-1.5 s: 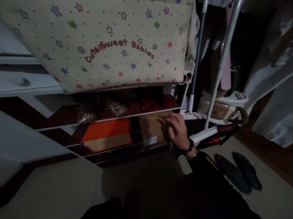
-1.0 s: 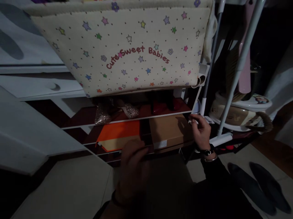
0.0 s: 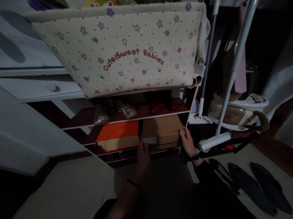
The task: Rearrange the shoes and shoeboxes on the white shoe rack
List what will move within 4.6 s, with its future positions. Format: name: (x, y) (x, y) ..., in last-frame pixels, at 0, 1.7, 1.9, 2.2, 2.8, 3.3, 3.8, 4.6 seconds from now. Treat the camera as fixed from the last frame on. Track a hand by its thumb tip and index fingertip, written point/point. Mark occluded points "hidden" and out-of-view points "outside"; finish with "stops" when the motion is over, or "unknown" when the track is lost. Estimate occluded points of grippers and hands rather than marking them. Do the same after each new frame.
brown cardboard shoebox: (162, 131) hidden hidden (165, 135) (165, 143) stops
left hand: (146, 141)/(145, 135) (135, 141)/(137, 136) (138, 141)/(140, 138) (149, 147)/(148, 142) (155, 157)/(155, 157) (124, 152)/(129, 173) (114, 152)/(131, 175) (129, 154)/(136, 177)

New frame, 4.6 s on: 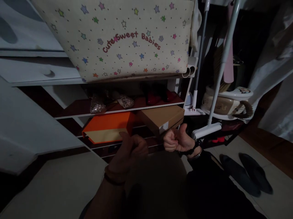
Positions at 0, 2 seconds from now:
brown cardboard shoebox: (162, 119) (166, 145)
left hand: (127, 131)/(133, 154) (144, 139)/(151, 136)
right hand: (183, 122)/(176, 142) (182, 180)/(209, 145)

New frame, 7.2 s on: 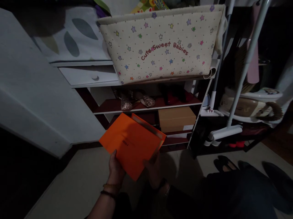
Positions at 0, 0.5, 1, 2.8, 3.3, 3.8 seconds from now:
orange shoebox: (132, 144) (136, 132) (135, 124) (138, 120) (141, 117) (145, 114)
left hand: (118, 150)/(123, 145) (115, 137)/(121, 137) (124, 129)/(122, 129) unknown

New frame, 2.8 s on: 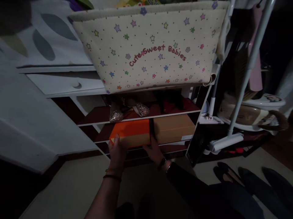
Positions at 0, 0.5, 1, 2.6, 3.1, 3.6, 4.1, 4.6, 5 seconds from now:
red high-heeled shoe: (168, 105) (168, 105) (168, 105) (168, 105) (167, 106) (169, 103) (172, 99) (172, 103) (172, 103)
right hand: (143, 146)/(148, 131) (159, 156)/(154, 144) (195, 123)/(199, 114) unknown

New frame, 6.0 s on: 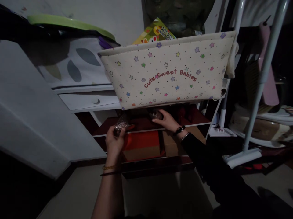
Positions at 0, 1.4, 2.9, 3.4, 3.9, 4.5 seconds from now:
glittery high-heeled shoe: hidden (132, 119) (138, 117) stops
right hand: (152, 120)/(152, 111) (150, 124)/(155, 111) (150, 124)/(155, 110) (199, 113)/(202, 107) (189, 112)/(190, 104) (190, 113)/(189, 104)

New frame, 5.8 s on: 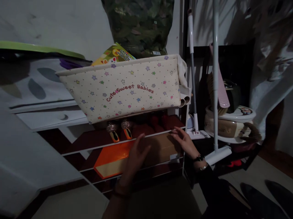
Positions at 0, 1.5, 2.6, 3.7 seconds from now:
left hand: (150, 147)/(145, 136) outside/(136, 169) (147, 168)/(146, 164) (144, 162)/(148, 163)
right hand: (172, 136)/(173, 129) (176, 201)/(173, 144) (171, 157)/(169, 150) (158, 160)/(150, 153)

